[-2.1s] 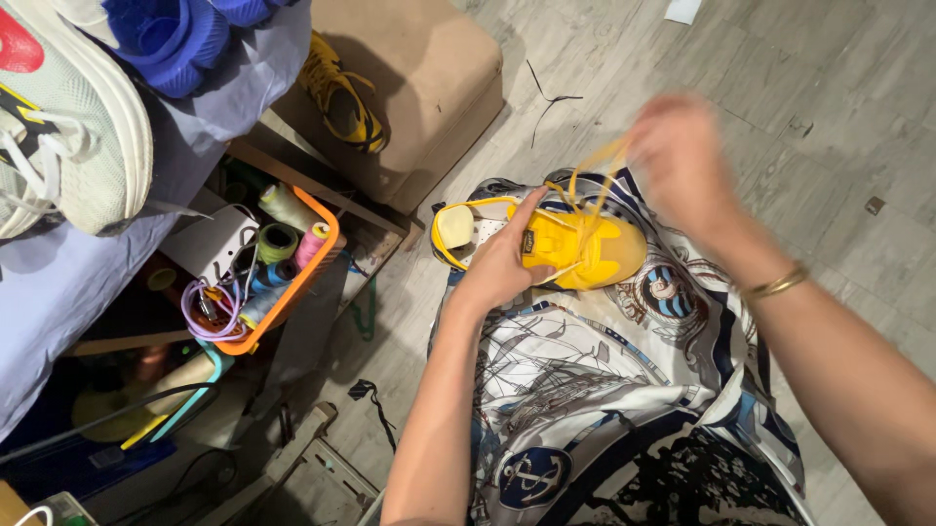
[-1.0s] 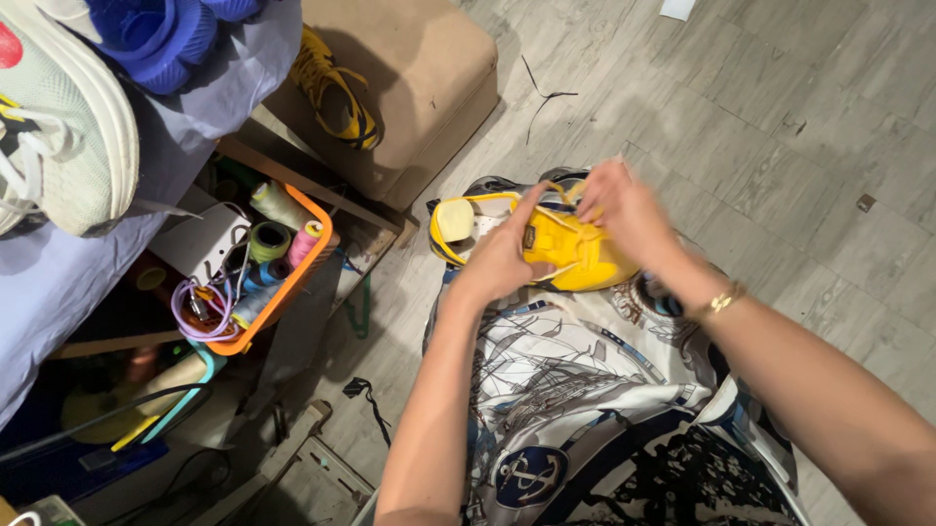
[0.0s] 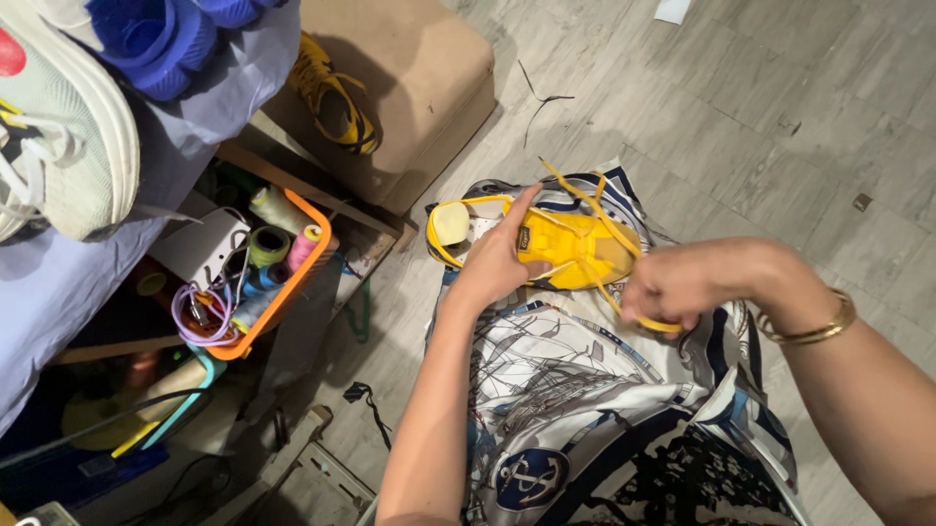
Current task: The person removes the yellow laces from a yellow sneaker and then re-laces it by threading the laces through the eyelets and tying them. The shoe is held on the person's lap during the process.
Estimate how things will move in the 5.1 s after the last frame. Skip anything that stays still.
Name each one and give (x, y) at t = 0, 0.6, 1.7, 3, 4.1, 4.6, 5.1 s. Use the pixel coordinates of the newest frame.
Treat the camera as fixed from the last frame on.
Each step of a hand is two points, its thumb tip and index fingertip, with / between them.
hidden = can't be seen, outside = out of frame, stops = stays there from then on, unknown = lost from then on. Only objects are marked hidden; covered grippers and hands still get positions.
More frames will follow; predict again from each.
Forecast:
yellow sneaker with black stripes: (538, 243) (540, 243) (539, 223) stops
yellow shoelace: (598, 256) (602, 203) (583, 238) (579, 253) (604, 304) (594, 277) (606, 280)
left hand: (547, 273)/(536, 183) (545, 270)/(539, 187) (535, 183)/(513, 188) (519, 182)/(506, 197) stops
right hand: (639, 312)/(663, 305) (595, 259)/(590, 250) (582, 275)/(574, 274) (591, 323)/(606, 317) (665, 355)/(669, 358) (569, 293)/(572, 293) (630, 282)/(647, 280)

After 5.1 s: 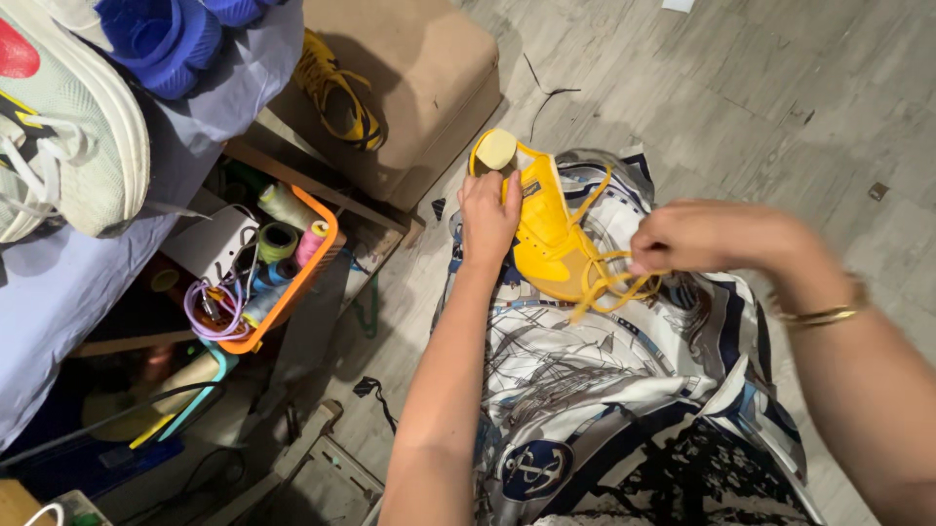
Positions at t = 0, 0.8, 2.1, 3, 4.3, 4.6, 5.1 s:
yellow sneaker with black stripes: (540, 221) (546, 222) (539, 200) (546, 214) (558, 225) (560, 226) (559, 234)
yellow shoelace: (607, 273) (594, 289) (591, 263) (647, 229) (627, 276) (628, 274) (603, 237)
left hand: (519, 178)/(507, 194) (522, 208)/(494, 177) (503, 183)/(492, 155) (513, 198)/(504, 173) (523, 209)/(514, 185) (535, 212)/(518, 186) (536, 256)/(524, 248)
right hand: (631, 275)/(648, 273) (579, 264)/(574, 208) (576, 232)/(583, 222) (577, 268)/(584, 241) (615, 233)/(607, 245) (596, 238)/(581, 237) (550, 269)/(549, 264)

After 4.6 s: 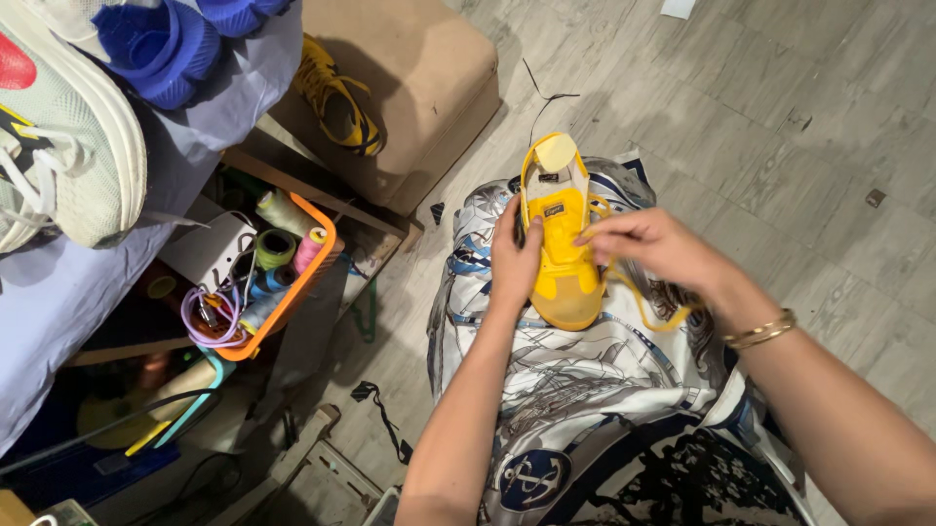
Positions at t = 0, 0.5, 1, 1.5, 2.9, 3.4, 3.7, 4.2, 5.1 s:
yellow shoelace: (629, 282) (603, 245) (604, 248) (583, 250) (599, 274) (591, 261) (599, 259) (607, 241) (595, 232)
left hand: (536, 220)/(518, 194) (537, 264)/(525, 256) (534, 267)/(534, 252) (538, 240)/(548, 245) (559, 261)/(563, 233) (565, 270)/(567, 229) (565, 265)/(571, 244) (488, 267)/(492, 259) (559, 221)/(570, 209)
right hand: (597, 246)/(582, 244) (551, 277)/(550, 272) (554, 269)/(551, 267) (571, 261)/(560, 251) (607, 212)/(599, 203) (593, 228)/(597, 232) (605, 232)/(611, 236) (717, 212)/(711, 196) (612, 236)/(596, 176)

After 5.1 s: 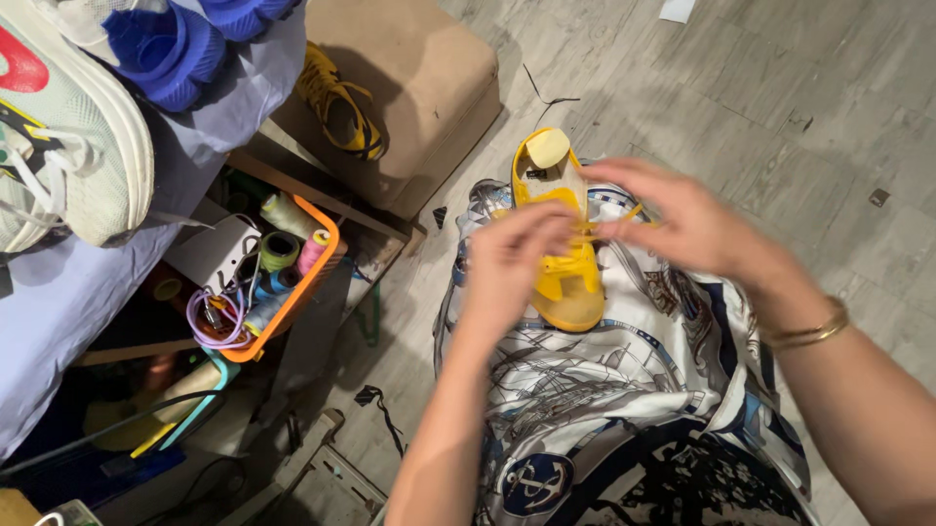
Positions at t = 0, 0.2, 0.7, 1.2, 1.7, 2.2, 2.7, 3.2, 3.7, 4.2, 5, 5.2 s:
yellow sneaker with black stripes: (559, 234) (559, 234) (559, 230) (563, 255) (553, 257) (555, 250) (553, 248) (547, 234) (550, 233) (546, 223) (546, 226) (550, 233)
yellow shoelace: (592, 234) (604, 254) (673, 204) (586, 276) (598, 233) (610, 241) (616, 239) (607, 227) (616, 215) (632, 211) (645, 215) (597, 201)
left hand: (555, 223)/(567, 211) (574, 196)/(582, 180) (552, 250)/(567, 231) (585, 323)/(576, 307) (444, 255)/(435, 234) (565, 289)/(579, 275) (558, 289)/(578, 275) (548, 266)/(556, 265) (558, 272)/(567, 266) (568, 259)/(571, 254) (552, 264)/(557, 258) (532, 229)/(537, 223)
right hand: (609, 237)/(592, 177) (609, 217)/(583, 198) (686, 186)/(686, 179) (603, 273)/(591, 271) (644, 236)/(632, 242) (608, 293)/(604, 287) (592, 289)/(589, 286) (579, 270)/(579, 266) (585, 254)/(580, 240) stops

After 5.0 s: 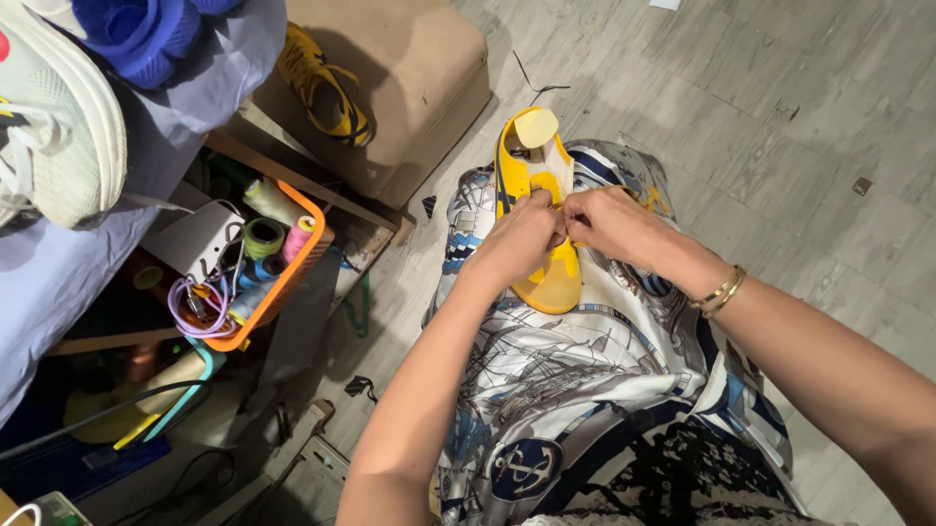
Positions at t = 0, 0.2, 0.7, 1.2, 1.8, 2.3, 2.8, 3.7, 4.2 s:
yellow sneaker with black stripes: (538, 209) (542, 216) (540, 212) (538, 230) (543, 239) (543, 239) (543, 239) (543, 231) (544, 230)
yellow shoelace: (636, 199) (589, 184) (585, 190) (576, 173) (584, 247) (576, 228) (576, 206) (573, 274) (559, 277)
left hand: (544, 248)/(549, 242) (524, 212)/(529, 206) (550, 239)/(561, 231) (522, 170)/(530, 163) (543, 196)/(542, 189) (538, 198)/(538, 191) (538, 200)/(543, 184) (546, 315)/(558, 300) (505, 294)/(545, 284)
right hand: (571, 229)/(572, 224) (574, 234)/(570, 226) (570, 225)/(570, 217) (574, 243)/(567, 238) (553, 218)/(552, 185) (570, 187)/(561, 196) (566, 191)/(553, 156) (575, 241)/(589, 254) (577, 241)/(587, 253)

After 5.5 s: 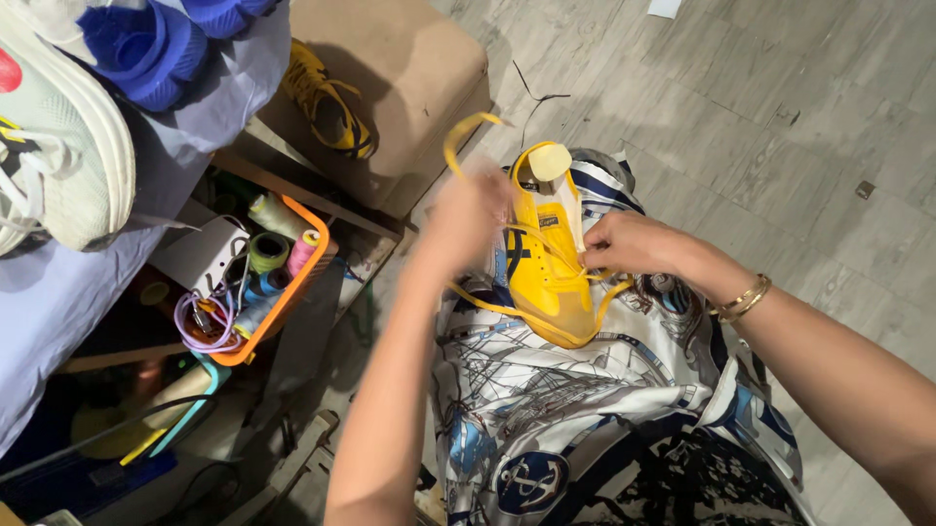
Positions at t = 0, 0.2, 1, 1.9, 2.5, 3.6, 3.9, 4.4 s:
yellow shoelace: (529, 248) (557, 269) (577, 279) (447, 234) (417, 230) (499, 242) (545, 196) (531, 247)
left hand: (493, 204)/(501, 197) (564, 339)/(559, 314) (552, 260)/(551, 246) (350, 219)/(343, 232) (209, 166)/(215, 148) (488, 186)/(496, 192) (493, 179)/(504, 181) (496, 229)/(509, 233)
right hand: (584, 260)/(589, 262) (596, 262)/(606, 262) (594, 261)/(605, 258) (597, 259)/(610, 257) (599, 261)/(610, 258) (578, 268)/(569, 268) (618, 155)/(600, 159) (531, 205)/(530, 228)

